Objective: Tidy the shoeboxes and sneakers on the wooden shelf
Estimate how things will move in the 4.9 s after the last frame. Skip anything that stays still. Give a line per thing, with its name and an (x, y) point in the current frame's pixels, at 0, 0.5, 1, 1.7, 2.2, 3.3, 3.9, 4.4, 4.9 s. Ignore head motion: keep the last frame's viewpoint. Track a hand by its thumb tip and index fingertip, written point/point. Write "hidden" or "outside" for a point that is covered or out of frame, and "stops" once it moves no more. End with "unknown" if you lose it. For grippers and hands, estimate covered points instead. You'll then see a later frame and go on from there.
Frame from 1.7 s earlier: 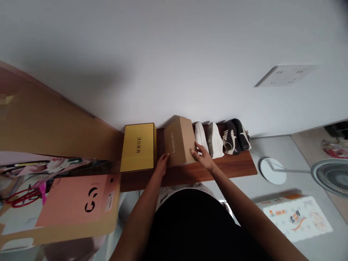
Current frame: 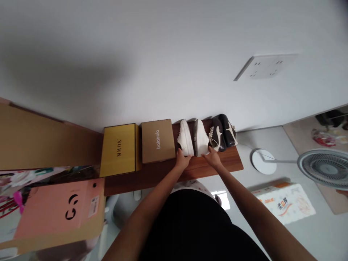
yellow MMOK shoebox: (119, 149) (119, 149) (119, 149) (119, 149) (119, 149) (119, 149) (119, 149) (119, 149) (103, 152)
left hand: (190, 156)/(181, 148) (193, 153)/(188, 149) (191, 152)/(190, 148) (191, 148)/(191, 147) (219, 152)/(215, 147) (219, 145)/(218, 144) (202, 158)/(204, 160) (118, 175)/(121, 176) (112, 182)/(109, 178)
right hand: (203, 154)/(207, 148) (200, 153)/(203, 149) (198, 151)/(198, 149) (195, 149)/(195, 149) (230, 140)/(232, 140) (226, 144)/(225, 143) (213, 150)/(213, 146) (169, 167)/(170, 170) (157, 166)/(176, 161)

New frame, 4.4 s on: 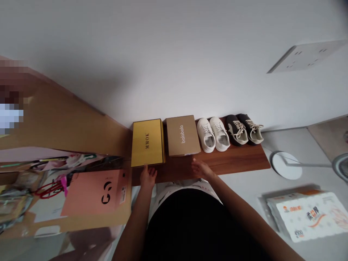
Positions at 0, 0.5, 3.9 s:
yellow MMOK shoebox: (147, 142) (136, 143) (158, 138)
brown balabala shoebox: (183, 135) (190, 137) (180, 135)
black sneaker (left foot): (237, 130) (237, 130) (249, 125)
left hand: (146, 165)/(148, 167) (144, 170)/(140, 167) (246, 136)/(242, 136)
right hand: (194, 160)/(193, 163) (186, 157)/(203, 153) (261, 133)/(255, 137)

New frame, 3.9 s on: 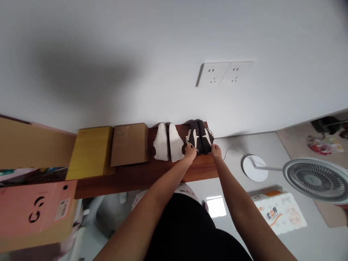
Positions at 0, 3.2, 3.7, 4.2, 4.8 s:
yellow MMOK shoebox: (91, 152) (69, 158) (68, 161) (87, 157) (78, 155)
left hand: (197, 147)/(195, 146) (60, 171)/(69, 165) (72, 171)/(75, 164) (82, 165)/(94, 165) (70, 169)/(76, 165)
right hand: (212, 144)/(210, 146) (81, 165)/(100, 157) (71, 172)/(87, 162) (89, 170)/(102, 157) (87, 170)/(97, 164)

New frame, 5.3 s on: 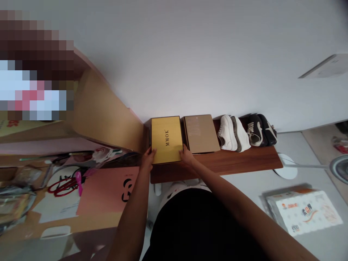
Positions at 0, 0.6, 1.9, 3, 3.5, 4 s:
left hand: (157, 149)/(153, 146) (171, 144)/(167, 139) (203, 143)/(194, 137) (195, 146)/(189, 144) (193, 145)/(187, 141) (193, 144)/(186, 140)
right hand: (177, 151)/(181, 143) (201, 144)/(203, 138) (212, 136)/(201, 139) (221, 140)/(217, 138) (214, 140)/(211, 140) (213, 141)/(211, 138)

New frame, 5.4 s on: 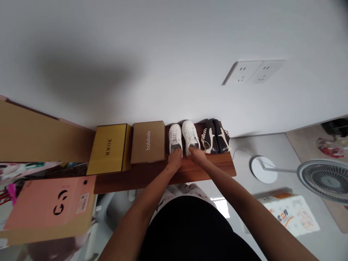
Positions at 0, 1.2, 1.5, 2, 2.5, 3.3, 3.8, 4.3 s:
yellow MMOK shoebox: (109, 149) (109, 149) (109, 149) (109, 149) (109, 149) (109, 149) (101, 152) (112, 150)
left hand: (180, 157)/(181, 154) (192, 152)/(190, 147) (213, 155)/(208, 149) (215, 152)/(213, 148) unknown
right hand: (189, 156)/(190, 154) (198, 149)/(199, 145) (222, 149)/(226, 147) (221, 151)/(223, 147) (221, 147)/(220, 146) (160, 174)/(161, 176) unknown

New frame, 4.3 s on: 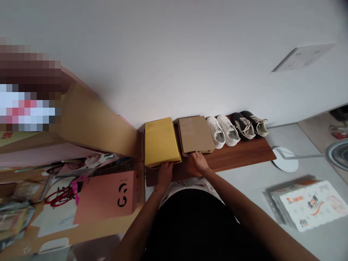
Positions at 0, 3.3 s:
yellow MMOK shoebox: (162, 141) (176, 133)
left hand: (170, 167)/(173, 164) (246, 137)/(243, 137)

